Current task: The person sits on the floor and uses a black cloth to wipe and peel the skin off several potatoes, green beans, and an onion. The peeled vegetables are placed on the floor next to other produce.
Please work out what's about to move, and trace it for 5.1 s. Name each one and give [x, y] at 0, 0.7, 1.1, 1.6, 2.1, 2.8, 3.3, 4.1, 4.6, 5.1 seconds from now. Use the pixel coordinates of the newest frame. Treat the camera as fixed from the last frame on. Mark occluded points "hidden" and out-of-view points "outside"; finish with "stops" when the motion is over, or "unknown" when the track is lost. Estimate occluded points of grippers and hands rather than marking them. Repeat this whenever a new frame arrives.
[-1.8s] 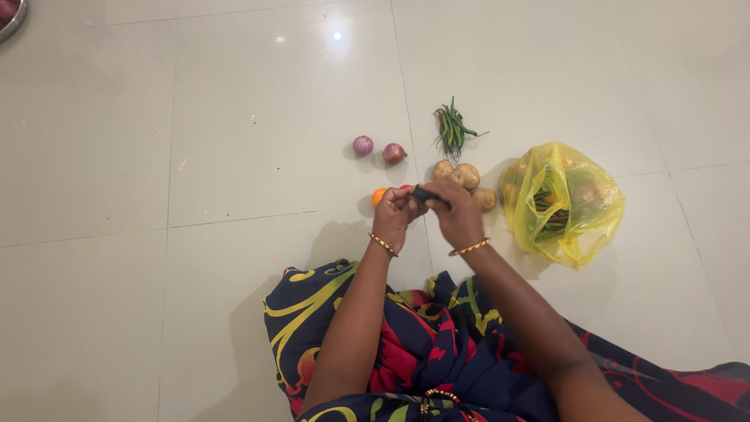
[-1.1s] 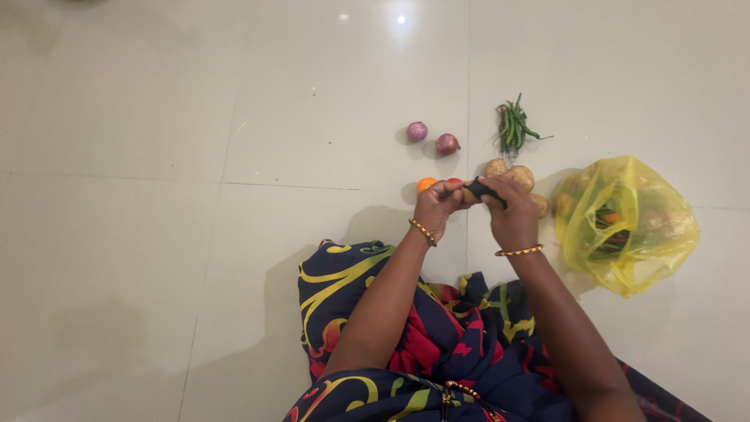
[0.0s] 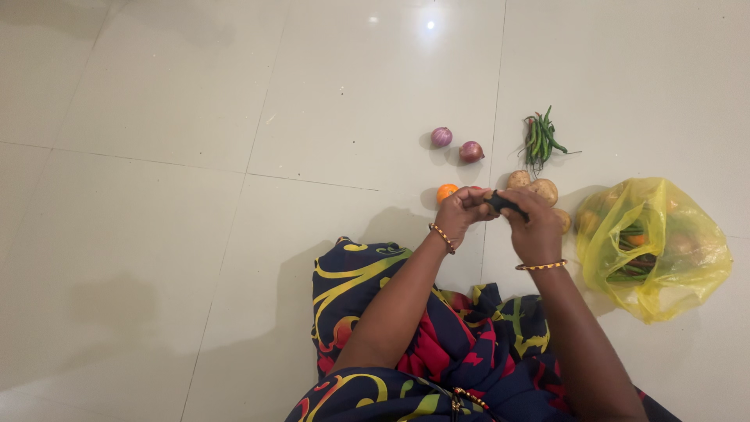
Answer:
black cloth: [506, 205] [498, 203] [502, 204] [489, 206] [508, 205] [510, 204] [494, 205] [506, 204] stops

